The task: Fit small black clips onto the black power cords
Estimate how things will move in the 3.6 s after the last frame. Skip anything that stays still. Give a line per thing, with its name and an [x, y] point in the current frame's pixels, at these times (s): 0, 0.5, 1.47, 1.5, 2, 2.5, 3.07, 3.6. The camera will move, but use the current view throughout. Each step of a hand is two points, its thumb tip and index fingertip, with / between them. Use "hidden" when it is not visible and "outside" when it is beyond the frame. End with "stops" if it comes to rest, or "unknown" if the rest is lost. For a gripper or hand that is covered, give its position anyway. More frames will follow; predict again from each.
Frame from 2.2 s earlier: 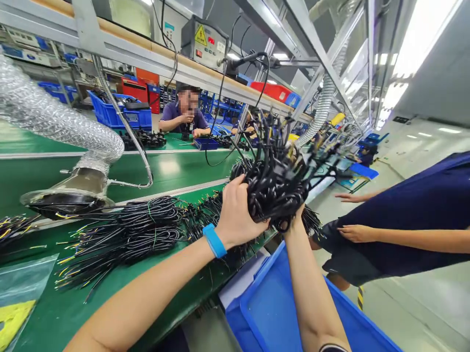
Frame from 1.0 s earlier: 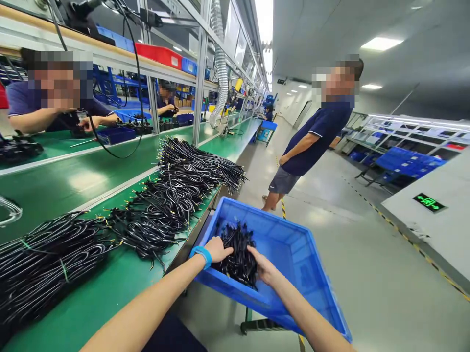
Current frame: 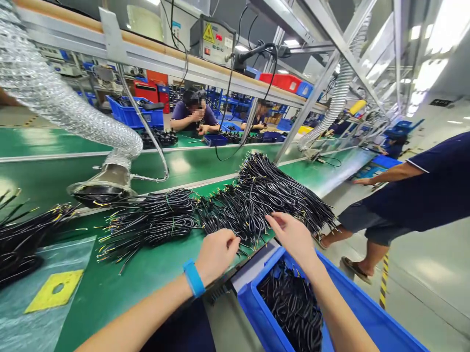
bundle of folded black power cords: [220, 215] [217, 220] [232, 221] [233, 221] [235, 216] [235, 220] [230, 220] [229, 222]
left hand: [237, 237]/[235, 248] [218, 235]/[210, 223] [231, 221]/[232, 226] [234, 221]/[235, 226] [244, 229]/[243, 230] [233, 213]/[237, 217] [236, 217]/[237, 215] [226, 220]/[230, 218]
right hand: [266, 216]/[267, 217] [246, 210]/[244, 206] [270, 183]/[283, 188] [270, 183]/[283, 189] [264, 190]/[280, 189] [260, 199]/[274, 187] [254, 203]/[265, 187] [253, 207]/[261, 189]

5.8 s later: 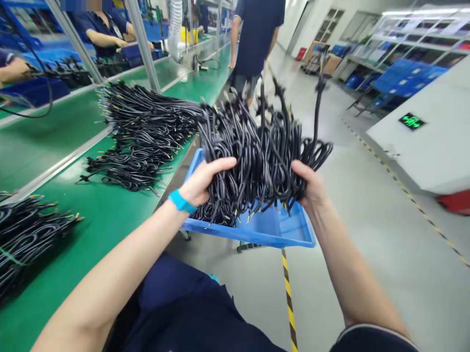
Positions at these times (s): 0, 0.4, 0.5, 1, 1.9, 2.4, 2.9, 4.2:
bundle of folded black power cords: [261, 156] [262, 201] [263, 202] [141, 168] stops
bundle of folded black power cords: [132, 158] [132, 158] [132, 158] [132, 158] [152, 151] [160, 152] [147, 164] [150, 165]
left hand: [235, 164]/[237, 159] [267, 206]/[253, 203] [271, 219]/[256, 205] [202, 171]/[204, 185] [109, 155]/[125, 168] unknown
right hand: [290, 162]/[280, 158] [267, 219]/[279, 208] [266, 221]/[279, 206] [249, 184]/[253, 178] [150, 114]/[164, 118] [149, 120]/[157, 121] [142, 118]/[160, 129] [163, 127]/[165, 122]

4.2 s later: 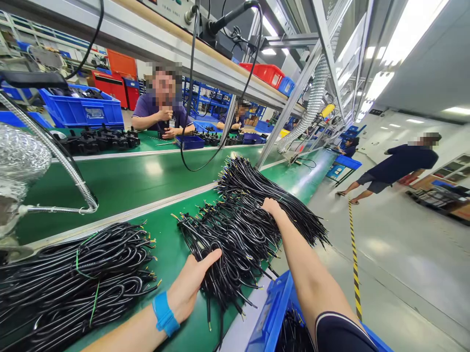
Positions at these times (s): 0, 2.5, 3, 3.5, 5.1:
right hand: [258, 205]/[262, 201] [254, 200]/[256, 204] [247, 198]/[253, 211] unknown

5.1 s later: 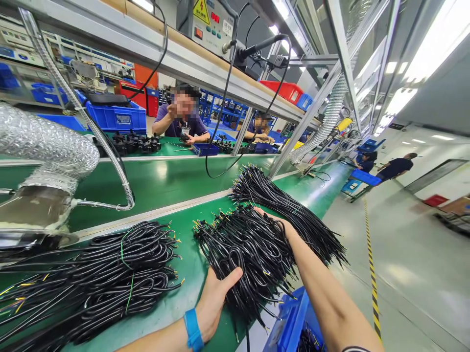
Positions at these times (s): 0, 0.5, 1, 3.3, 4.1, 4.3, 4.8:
bundle of folded black power cords: [246, 252] [246, 254] [248, 258] outside outside outside outside
left hand: [240, 265]/[229, 250] [240, 274]/[230, 252] [246, 278]/[239, 255] outside/[310, 338] outside outside outside

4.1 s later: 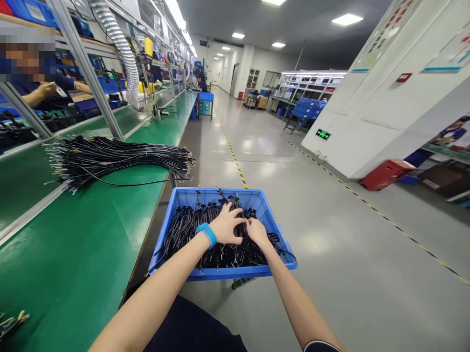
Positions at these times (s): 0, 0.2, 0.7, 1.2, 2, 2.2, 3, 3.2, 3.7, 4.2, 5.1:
bundle of folded black power cords: [224, 240] [221, 239] [212, 235] [210, 238] [215, 237] [214, 237] [219, 236] stops
small bunch of looped black cord: hidden hidden hidden hidden hidden hidden [242, 199] [243, 194] [279, 190] hidden hidden
left hand: [242, 240]/[245, 220] [245, 237]/[245, 212] [209, 237]/[207, 214] [193, 210]/[193, 210] [199, 214]/[197, 214] [194, 213]/[197, 215] [214, 224]/[217, 217] [240, 234]/[238, 219] [236, 237]/[235, 222] [218, 229]/[217, 212] [197, 248]/[190, 229]
right hand: [243, 218]/[244, 223] [249, 213]/[245, 215] [230, 215]/[232, 207] [238, 219]/[237, 214] [223, 193]/[226, 191] [220, 197]/[223, 194] [240, 176]/[239, 184] [246, 170]/[243, 178] [280, 153]/[272, 163] [251, 214]/[254, 212] [255, 251]/[256, 231]

